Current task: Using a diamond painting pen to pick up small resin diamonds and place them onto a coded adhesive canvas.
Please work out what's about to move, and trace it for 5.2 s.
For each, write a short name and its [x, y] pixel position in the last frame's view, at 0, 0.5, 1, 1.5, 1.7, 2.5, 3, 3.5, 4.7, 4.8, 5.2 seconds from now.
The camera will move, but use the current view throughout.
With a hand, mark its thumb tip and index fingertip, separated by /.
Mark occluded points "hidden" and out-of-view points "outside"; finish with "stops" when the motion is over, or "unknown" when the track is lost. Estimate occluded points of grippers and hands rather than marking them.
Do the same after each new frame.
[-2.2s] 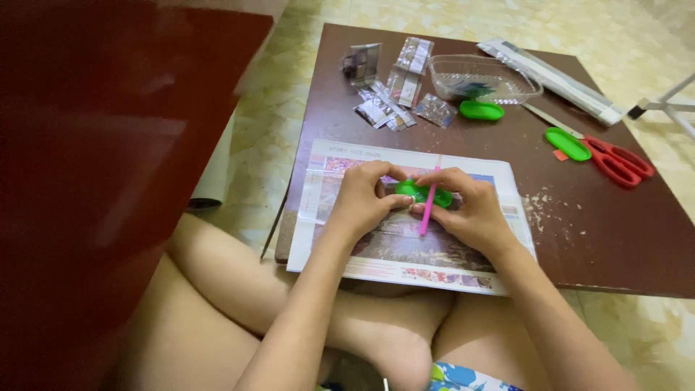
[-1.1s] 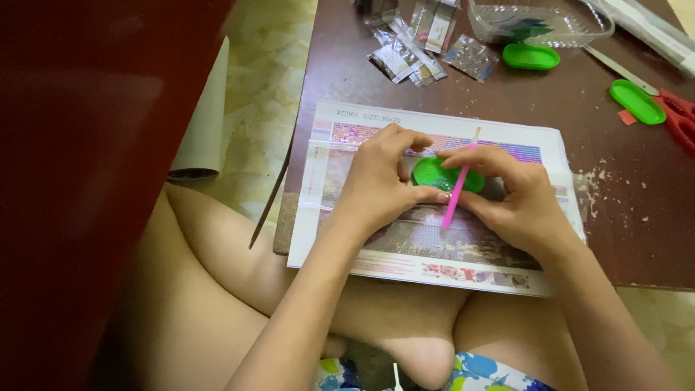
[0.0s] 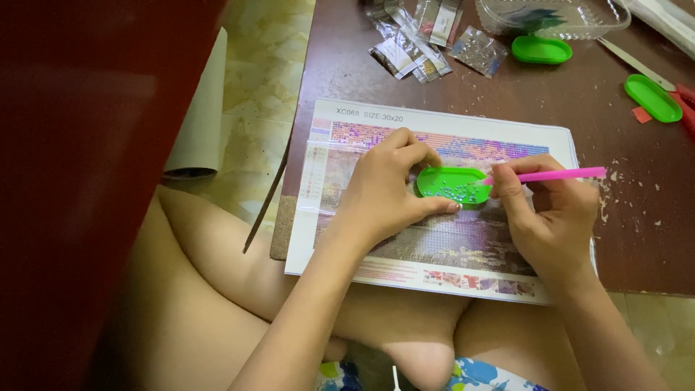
pink diamond painting pen: [540, 176] [542, 175] [547, 136] [514, 131] [512, 131] [501, 135] [499, 136] [537, 162] [518, 201] [518, 202] [521, 196]
left hand: [450, 211]/[435, 171] [450, 211]/[434, 171] [452, 212]/[432, 174] [447, 210]/[429, 176] [445, 211]/[429, 172] [447, 214]/[430, 178] [448, 213]/[431, 179] [453, 218]/[433, 180] [346, 136]/[301, 121] [361, 127]/[327, 119] [367, 150]/[353, 138]
right hand: [498, 171]/[498, 171] [501, 171]/[501, 170] [508, 129]/[507, 130] [480, 130]/[479, 133] [476, 131]/[475, 134] [466, 138]/[467, 137] [463, 140]/[465, 138] [498, 158]/[492, 145] [474, 223]/[481, 183] [474, 222]/[482, 183] [476, 218]/[484, 178]

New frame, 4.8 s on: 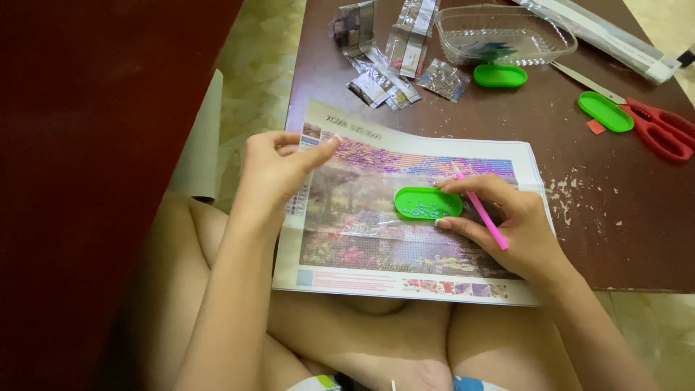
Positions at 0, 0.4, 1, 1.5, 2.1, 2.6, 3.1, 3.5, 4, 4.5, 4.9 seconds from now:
pink diamond painting pen: [479, 207] [481, 202] [494, 200] [493, 202] [480, 201] [454, 210] [450, 215] [453, 214] [482, 197] [507, 177] [498, 179]
green oval diamond tray: [429, 203] [430, 200] [441, 196] [440, 198] [425, 197] [404, 206] [400, 209] [403, 214] [432, 194] [433, 201] [433, 201]
printed diamond painting canvas: [415, 212] [417, 210] [411, 204] [408, 202] [406, 200] [408, 204] [406, 204] [408, 203] stops
left hand: [334, 148]/[306, 142] [343, 168]/[330, 158] [334, 178]/[325, 151] [332, 175]/[317, 150] [331, 183]/[316, 142] [331, 183]/[325, 155] [336, 180]/[323, 154] [335, 185]/[323, 146] [335, 183]/[327, 158] stops
right hand: [443, 228]/[446, 192] [444, 225]/[447, 187] [457, 221]/[459, 186] [455, 220]/[458, 188] [442, 223]/[444, 185] [423, 232]/[422, 196] [420, 235]/[420, 200] [422, 239]/[420, 201] [447, 221]/[451, 182] [475, 171]/[464, 152] [467, 170]/[462, 171]

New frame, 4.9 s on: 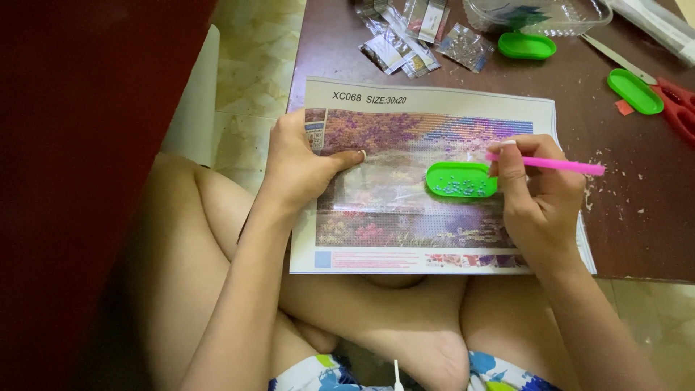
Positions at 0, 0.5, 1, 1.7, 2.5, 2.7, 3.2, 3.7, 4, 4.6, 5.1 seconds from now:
pink diamond painting pen: [538, 162] [534, 163] [546, 159] [487, 141] [476, 144] [475, 144] [473, 145] [472, 145] [521, 148] [506, 173] [509, 171]
right hand: [503, 151]/[496, 151] [502, 156]/[495, 168] [512, 152]/[505, 157] [459, 135]/[459, 132] [448, 133]/[443, 145] [448, 133]/[442, 142] [446, 134]/[443, 143] [446, 133]/[442, 143] [491, 137]/[489, 135] [474, 169]/[473, 175] [480, 164]/[479, 167]

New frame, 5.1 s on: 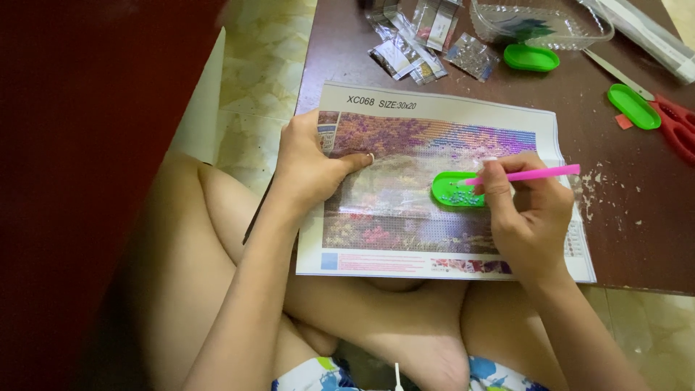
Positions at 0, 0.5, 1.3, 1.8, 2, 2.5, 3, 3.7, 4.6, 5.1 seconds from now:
pink diamond painting pen: [516, 176] [490, 142] [488, 144] [489, 145] [486, 146] [484, 145] [488, 147] [528, 173] [532, 172] [494, 142]
right hand: [487, 168]/[486, 171] [463, 130]/[460, 143] [458, 132]/[458, 143] [462, 132]/[459, 148] [459, 133]/[458, 146] [457, 135]/[455, 144] [461, 134]/[458, 148] [501, 166]/[497, 170] [506, 164]/[502, 171] [467, 131]/[462, 145]

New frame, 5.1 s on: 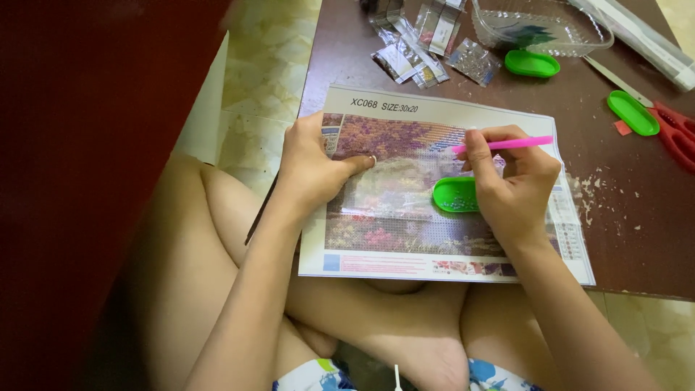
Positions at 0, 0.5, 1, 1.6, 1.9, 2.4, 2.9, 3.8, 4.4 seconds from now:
right hand: [471, 134]/[466, 148] [464, 134]/[461, 147] stops

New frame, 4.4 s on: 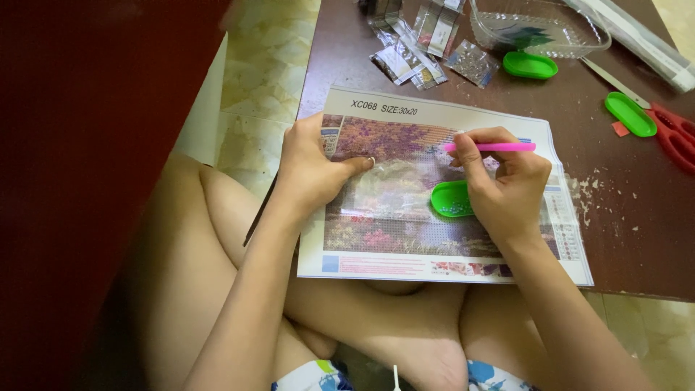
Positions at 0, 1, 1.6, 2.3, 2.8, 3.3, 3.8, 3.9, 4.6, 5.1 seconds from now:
pink diamond painting pen: [483, 147] [492, 148] [486, 150] [488, 149] [502, 149] [519, 140] [515, 143] [514, 144] [524, 146] [521, 143]
printed diamond painting canvas: [439, 190] [438, 190] [438, 190] [440, 191] [441, 193] [453, 188] stops
left hand: [370, 168]/[359, 137] [372, 169]/[357, 138] [370, 168]/[357, 139] [371, 168]/[357, 136] [374, 171]/[339, 116] [388, 154]/[379, 107] [450, 169]/[403, 115] [451, 170]/[403, 115] [443, 166]/[405, 113] [439, 165]/[407, 111]
right hand: [458, 136]/[456, 145] [467, 134]/[462, 148] [463, 136]/[458, 148] [462, 135]/[457, 145] [477, 132]/[473, 140] [502, 133]/[500, 128] [495, 137]/[495, 131] [493, 138]/[495, 132] [502, 137]/[502, 133] [523, 134]/[513, 133]

